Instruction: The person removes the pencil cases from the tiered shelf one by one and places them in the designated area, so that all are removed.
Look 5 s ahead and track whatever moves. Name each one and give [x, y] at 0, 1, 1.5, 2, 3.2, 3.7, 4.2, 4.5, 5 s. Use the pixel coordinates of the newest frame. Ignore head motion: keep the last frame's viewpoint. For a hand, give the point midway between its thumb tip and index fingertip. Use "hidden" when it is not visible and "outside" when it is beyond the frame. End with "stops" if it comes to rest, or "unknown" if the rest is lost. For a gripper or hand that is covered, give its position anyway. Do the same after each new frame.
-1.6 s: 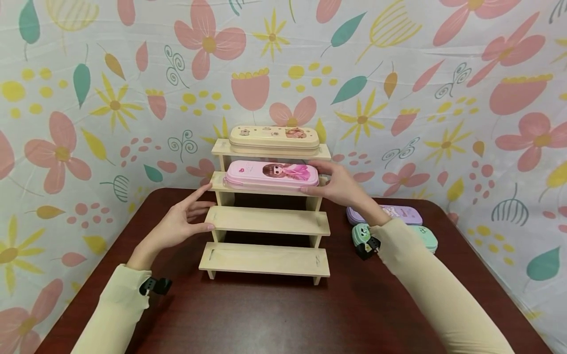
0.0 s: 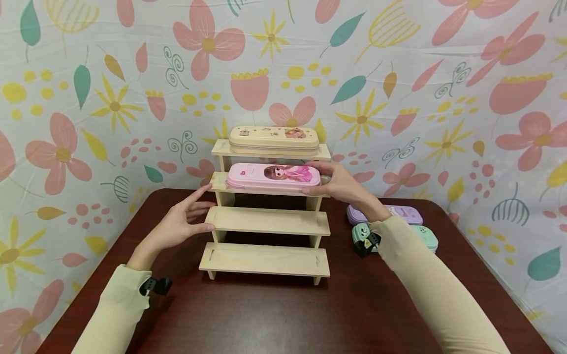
pink pencil case with girl picture: [274, 176] [299, 189] [319, 196] [343, 209] [399, 247] [406, 262] stops
right hand: [313, 177] [339, 190] [361, 199] [387, 210] [445, 250] [449, 264] [451, 266] [448, 264] [445, 260]

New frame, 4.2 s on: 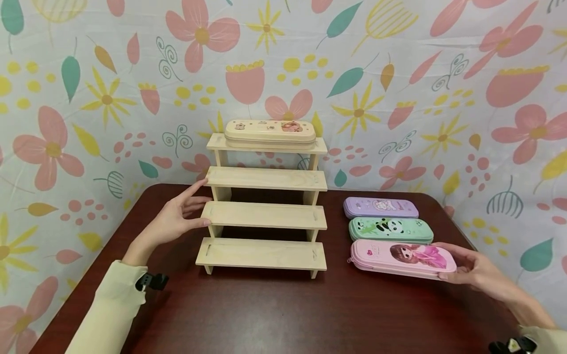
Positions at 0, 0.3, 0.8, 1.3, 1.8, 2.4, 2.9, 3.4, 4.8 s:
right hand: [446, 259] [443, 257] [440, 253] [441, 254] [442, 254] [441, 252] [444, 251] [434, 240] [347, 160]

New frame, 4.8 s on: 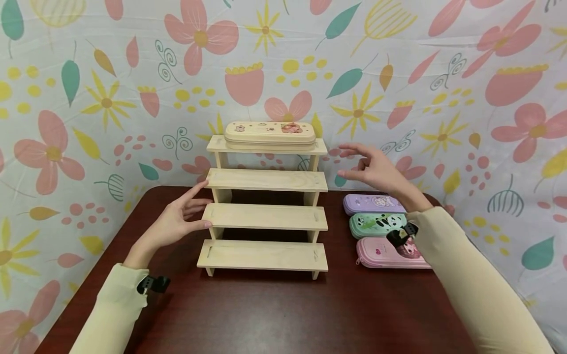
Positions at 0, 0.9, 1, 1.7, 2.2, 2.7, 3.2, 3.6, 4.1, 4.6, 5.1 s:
cream pencil case with cartoon pictures: [270, 133] [269, 133] [270, 133] [272, 133] [272, 133] [275, 136] [285, 142] [294, 145] [306, 155] [324, 177] [346, 200]
right hand: [347, 160] [312, 134] [310, 133] [311, 133] [308, 133] [310, 135] [323, 139] [333, 143] [347, 157] [367, 178] [389, 202]

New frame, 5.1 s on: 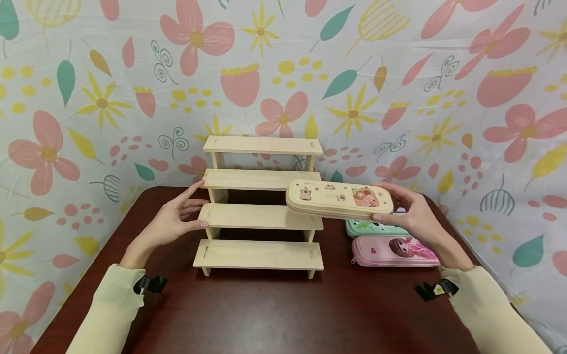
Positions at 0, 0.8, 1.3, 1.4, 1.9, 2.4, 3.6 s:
cream pencil case with cartoon pictures: [340, 200] [382, 236] [403, 261] [407, 267] [414, 281] stops
right hand: [382, 202] [426, 237] [446, 260] [450, 264] [457, 277] [456, 279] [452, 276]

